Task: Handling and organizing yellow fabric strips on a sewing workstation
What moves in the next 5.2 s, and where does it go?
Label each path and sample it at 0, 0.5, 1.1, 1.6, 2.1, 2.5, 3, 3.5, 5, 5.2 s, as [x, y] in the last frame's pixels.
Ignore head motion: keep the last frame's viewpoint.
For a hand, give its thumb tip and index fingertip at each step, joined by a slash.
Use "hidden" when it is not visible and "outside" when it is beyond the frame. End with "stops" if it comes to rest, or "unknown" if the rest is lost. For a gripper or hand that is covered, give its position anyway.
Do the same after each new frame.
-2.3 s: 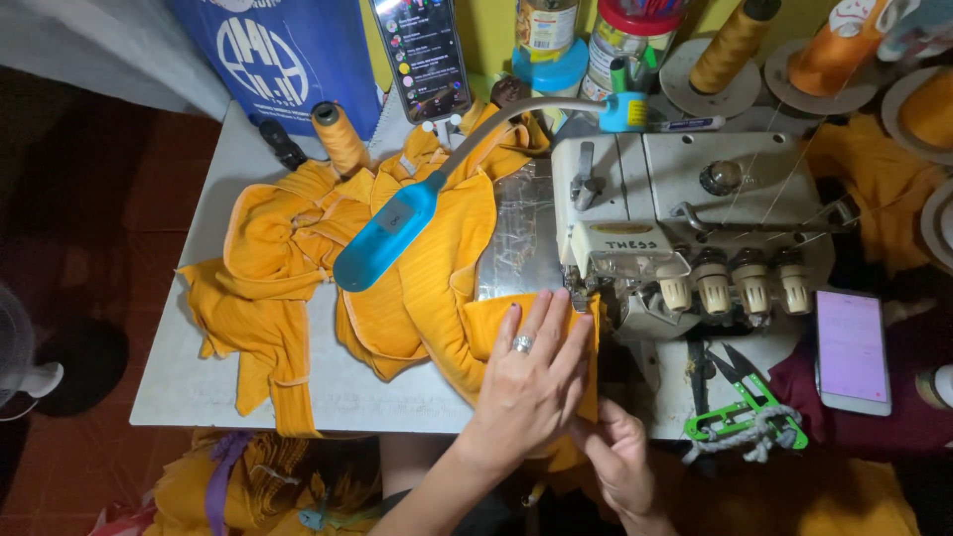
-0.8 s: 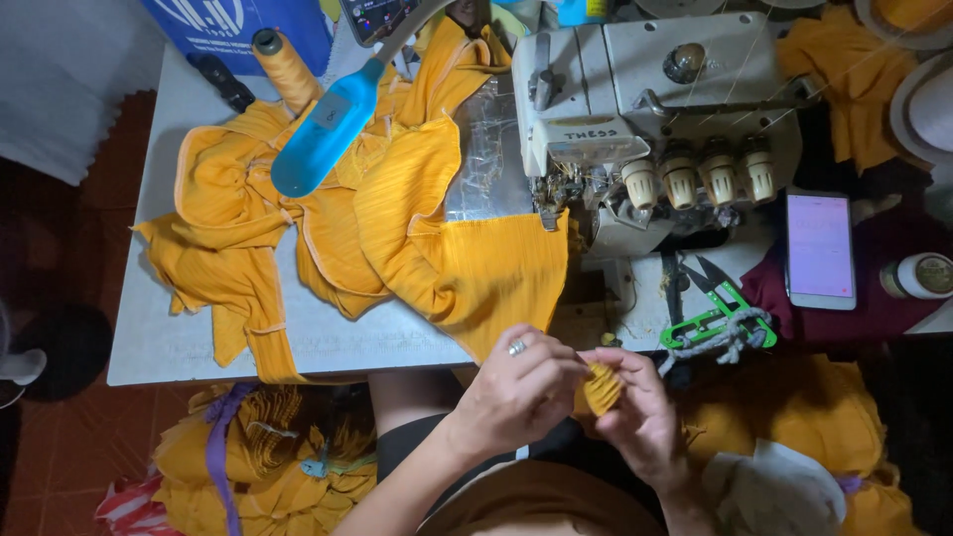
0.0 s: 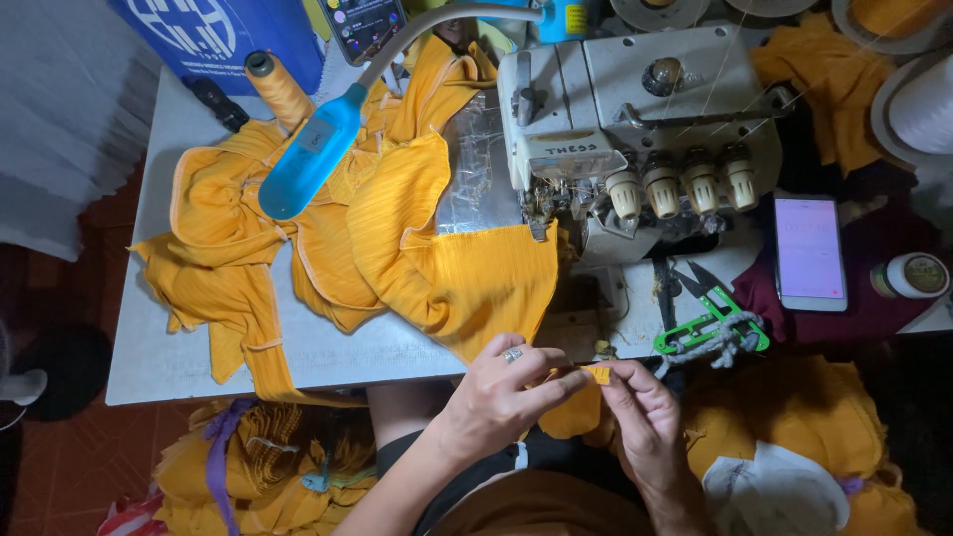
yellow ribbed garment with long tie: [447, 268] [448, 259] [421, 257] [412, 257] [445, 253] [398, 238] [389, 234] [373, 230] [383, 222] [382, 229]
left hand: [569, 377]/[584, 370] [543, 355]/[572, 334] [510, 353]/[485, 356] [500, 352]/[483, 368] [417, 160]/[416, 166] [475, 237]/[461, 189] [476, 326]/[471, 290] [458, 270]/[450, 275] [486, 225]/[462, 248] [484, 254]/[487, 258]
right hand: [607, 380]/[592, 370] [590, 370]/[588, 385] [516, 373]/[517, 381] [509, 390]/[506, 391] [524, 366]/[518, 375] [518, 378]/[521, 388] [497, 343]/[497, 346] [490, 253]/[490, 262] [525, 257]/[506, 242] [529, 248]/[506, 233]

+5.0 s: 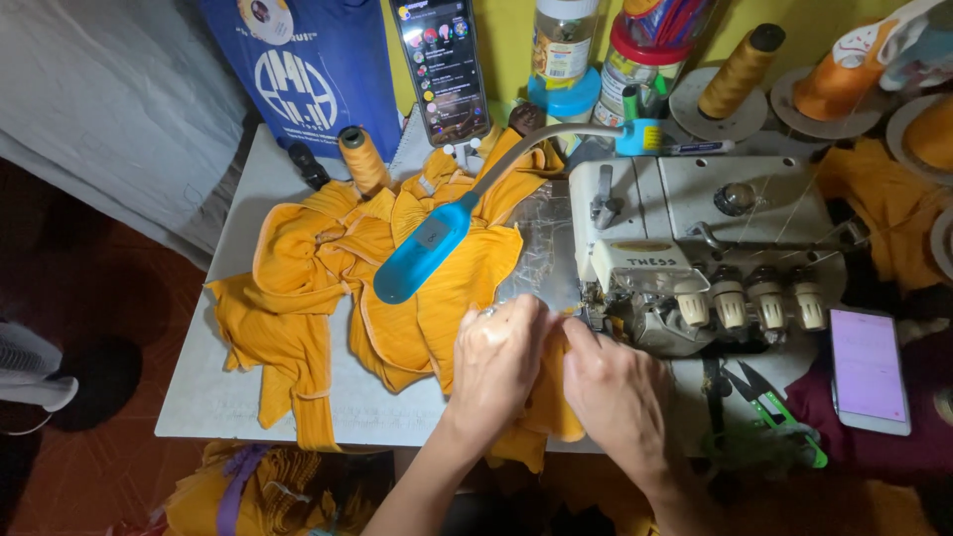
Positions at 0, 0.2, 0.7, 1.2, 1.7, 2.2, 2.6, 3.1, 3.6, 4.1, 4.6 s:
yellow ribbed garment with long tie: [454, 298] [453, 304] [469, 317] [475, 314] [476, 308] [486, 312] [483, 312] [483, 316] stops
left hand: [553, 314]/[527, 332] [551, 342]/[553, 346] [587, 371]/[595, 337] [581, 394]/[611, 352] [539, 381]/[589, 351] [561, 370]/[572, 355] [560, 388]/[595, 380] [574, 392]/[605, 382] [587, 443]/[606, 426] [591, 432]/[587, 426] [605, 427]/[583, 422]
right hand: [584, 345]/[567, 329] [588, 337]/[565, 319] [601, 387]/[616, 361] [596, 408]/[606, 404] [568, 413]/[578, 388] [619, 410]/[618, 414] [627, 418]/[621, 401] [591, 426]/[600, 393] [599, 454]/[596, 441] [597, 453]/[596, 437] [608, 436]/[602, 447]

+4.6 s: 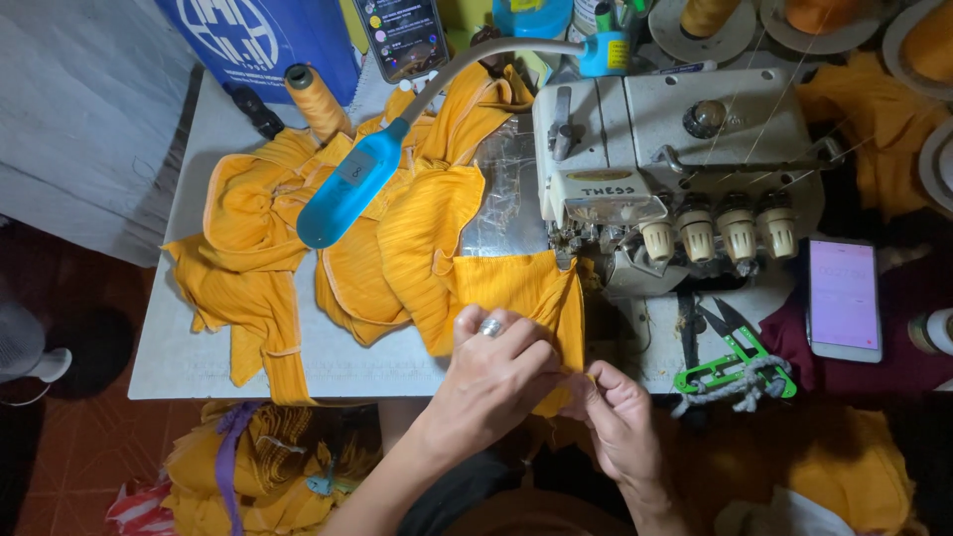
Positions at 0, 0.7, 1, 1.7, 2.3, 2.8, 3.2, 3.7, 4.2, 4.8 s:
yellow ribbed garment with long tie: [442, 268] [441, 272] [445, 272] [453, 286] [448, 274] [446, 254] [443, 233] [440, 230] [423, 234] [427, 240]
left hand: [568, 368]/[546, 365] [515, 365]/[493, 343] [444, 342]/[440, 346] [548, 414]/[564, 384] [561, 398]/[556, 384] [555, 356]/[563, 311] [555, 318]/[551, 252] [540, 267]/[534, 203] [524, 311]/[511, 255] [514, 300]/[508, 251]
right hand: [579, 378]/[573, 390] [577, 380]/[568, 390] [573, 378]/[573, 399] [581, 387]/[571, 390] [571, 383]/[568, 394] [573, 313]/[576, 327] [587, 282]/[597, 318] [533, 338]/[519, 325] [601, 427]/[620, 443] [566, 348]/[570, 343]

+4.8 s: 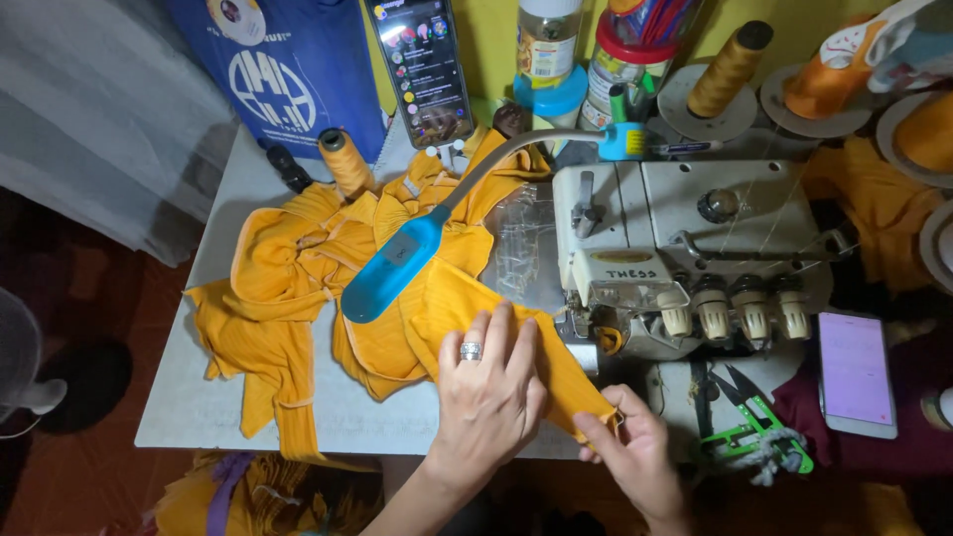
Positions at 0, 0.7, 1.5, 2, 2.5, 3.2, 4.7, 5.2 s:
yellow ribbed garment with long tie: [447, 305] [471, 320] [479, 321] [475, 278] [461, 267] [467, 278] [473, 282] [476, 266]
left hand: [534, 372]/[528, 323] [580, 397]/[585, 337] [569, 419]/[592, 396] [505, 361]/[553, 349] [503, 286]/[539, 278] outside outside/[546, 531] [589, 426]/[577, 371]
right hand: [579, 416]/[583, 410] [627, 435]/[634, 436] [637, 466]/[631, 479] [591, 450]/[599, 469] [578, 439]/[572, 432] outside unknown

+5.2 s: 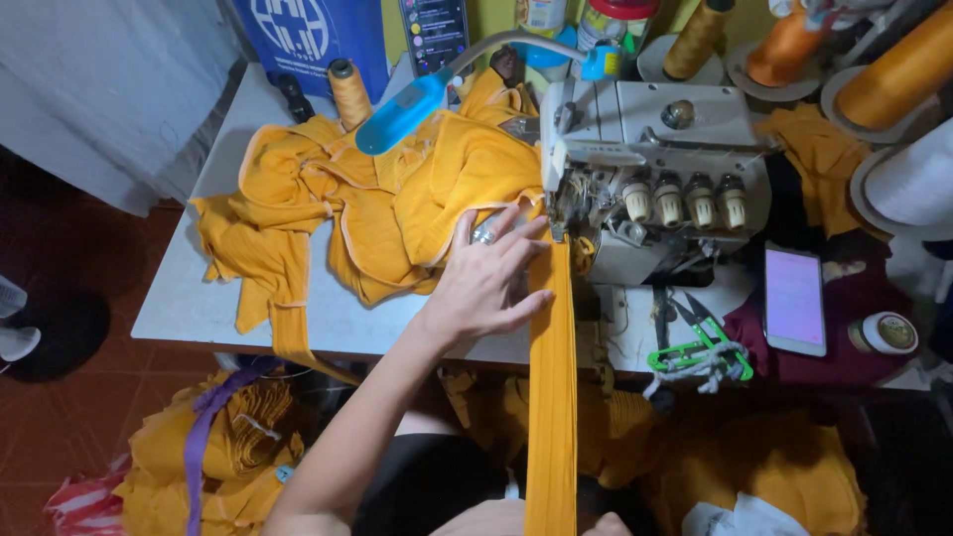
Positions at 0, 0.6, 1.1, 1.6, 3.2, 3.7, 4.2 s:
yellow ribbed garment with long tie: [462, 179] [436, 177] [449, 183] [437, 194] [406, 219] stops
left hand: [550, 294]/[543, 250] [530, 201]/[518, 160] [541, 303]/[536, 262] [527, 253]/[512, 220] [396, 283]/[405, 286] unknown

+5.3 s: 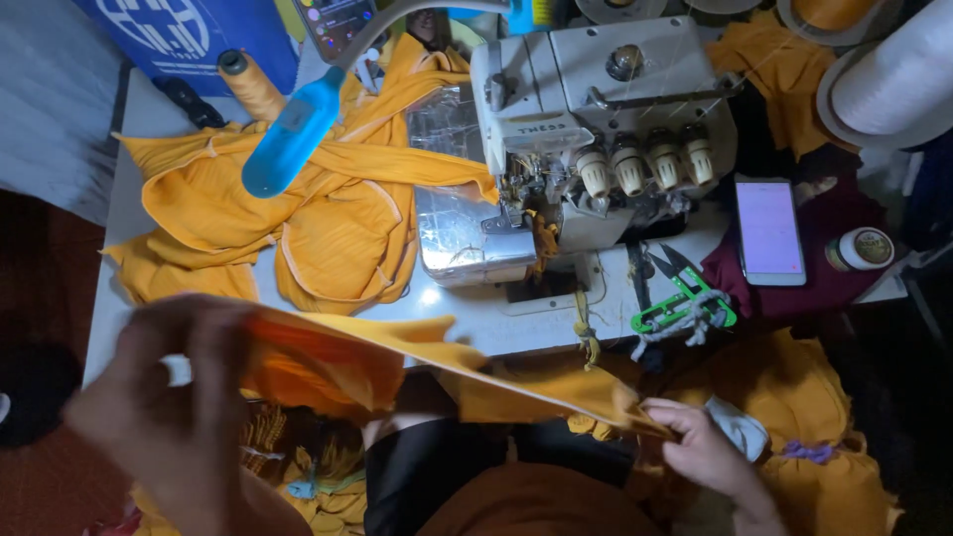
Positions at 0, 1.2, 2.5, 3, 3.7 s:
yellow ribbed fabric strip: [447, 365] [544, 357] [512, 372] [504, 374] [447, 351]
left hand: [210, 308]/[214, 315] [464, 475]/[475, 430] [507, 383]/[506, 330] [485, 364]/[495, 356] [429, 330]/[450, 309]
right hand: [659, 443]/[621, 421] [572, 327]/[577, 325] [525, 371]/[530, 373] [520, 362]/[523, 359] [441, 365]/[443, 348]

